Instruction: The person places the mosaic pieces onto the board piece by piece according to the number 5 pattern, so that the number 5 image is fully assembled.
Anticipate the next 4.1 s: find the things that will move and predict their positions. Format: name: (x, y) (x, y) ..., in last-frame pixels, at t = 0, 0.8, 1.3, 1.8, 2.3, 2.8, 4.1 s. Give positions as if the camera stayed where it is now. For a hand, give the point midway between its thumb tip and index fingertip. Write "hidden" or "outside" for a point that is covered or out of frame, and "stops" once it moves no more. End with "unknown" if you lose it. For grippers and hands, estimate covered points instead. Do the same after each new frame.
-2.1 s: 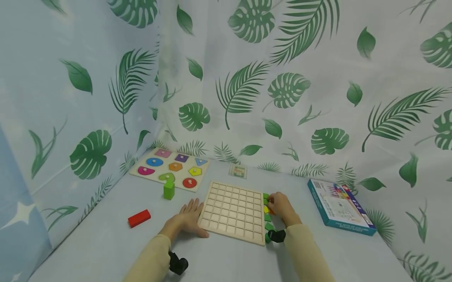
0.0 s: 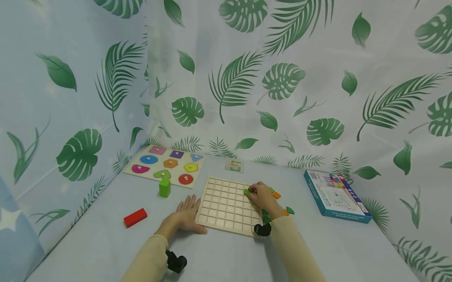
light green square tile: (263, 189) (263, 189) (263, 189) (263, 189) (264, 190) (261, 188) (237, 184)
right hand: (255, 192) (272, 183) (274, 184) (271, 187) (272, 188) (270, 185) (245, 182)

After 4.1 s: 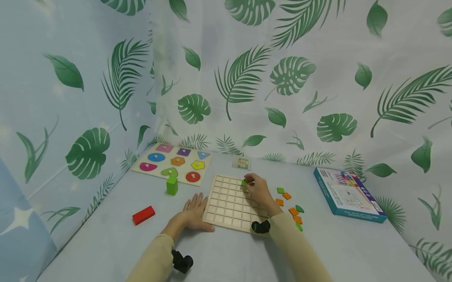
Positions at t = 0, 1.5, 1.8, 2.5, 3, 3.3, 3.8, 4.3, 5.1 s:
light green square tile: (280, 190) (280, 190) (280, 190) (280, 190) (280, 190) (280, 190) (280, 189) (281, 188) (265, 184)
right hand: (252, 180) (254, 185) (255, 185) (255, 184) (271, 182) (278, 184) (286, 187) (286, 187) (272, 182)

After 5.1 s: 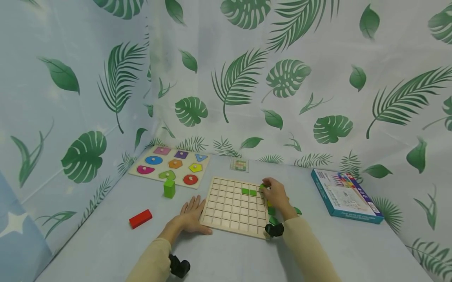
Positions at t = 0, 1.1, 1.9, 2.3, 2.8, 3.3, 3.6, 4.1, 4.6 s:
light green square tile: (262, 186) (241, 186) (236, 189) stops
right hand: (270, 184) (248, 184) (243, 186) (244, 186) (254, 186) (262, 187) (269, 186) (287, 191) (301, 198)

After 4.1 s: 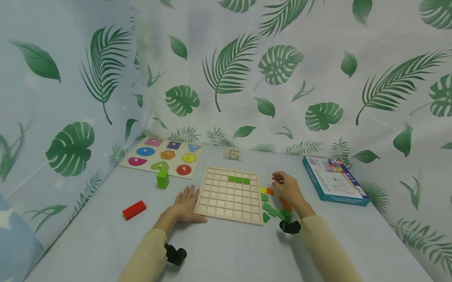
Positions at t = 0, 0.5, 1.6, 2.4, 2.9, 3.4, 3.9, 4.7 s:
dark green quarter-circle tile: (289, 196) (289, 196) hidden (280, 188) (262, 180) (247, 180) (237, 178) (224, 176)
right hand: (280, 178) (293, 184) (286, 187) (288, 185) (271, 177) (257, 176) (243, 175) (232, 173)

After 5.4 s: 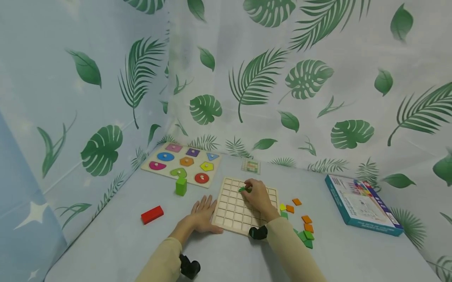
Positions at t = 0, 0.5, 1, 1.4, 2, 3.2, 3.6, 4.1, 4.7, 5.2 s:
orange square tile: (297, 201) (297, 201) (297, 201) (297, 201) (297, 201) (285, 196) (274, 194) (260, 193) (245, 195) (241, 195)
right hand: (250, 187) (259, 183) (276, 187) (293, 192) (302, 198) (295, 193) (285, 191) (270, 191) (255, 191) (250, 192)

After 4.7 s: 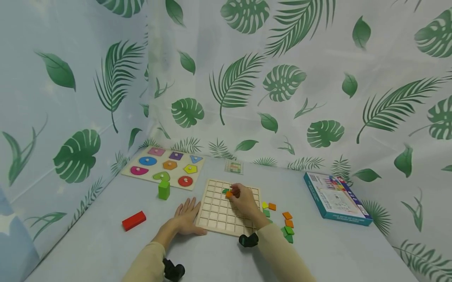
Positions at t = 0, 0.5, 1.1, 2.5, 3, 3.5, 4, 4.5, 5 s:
orange square tile: (272, 206) (272, 206) (272, 206) hidden (271, 206) (272, 206) (266, 200) (251, 198) (233, 200)
right hand: (238, 191) (233, 192) (234, 192) (277, 198) (281, 202) (281, 203) (275, 197) (259, 195) (242, 197)

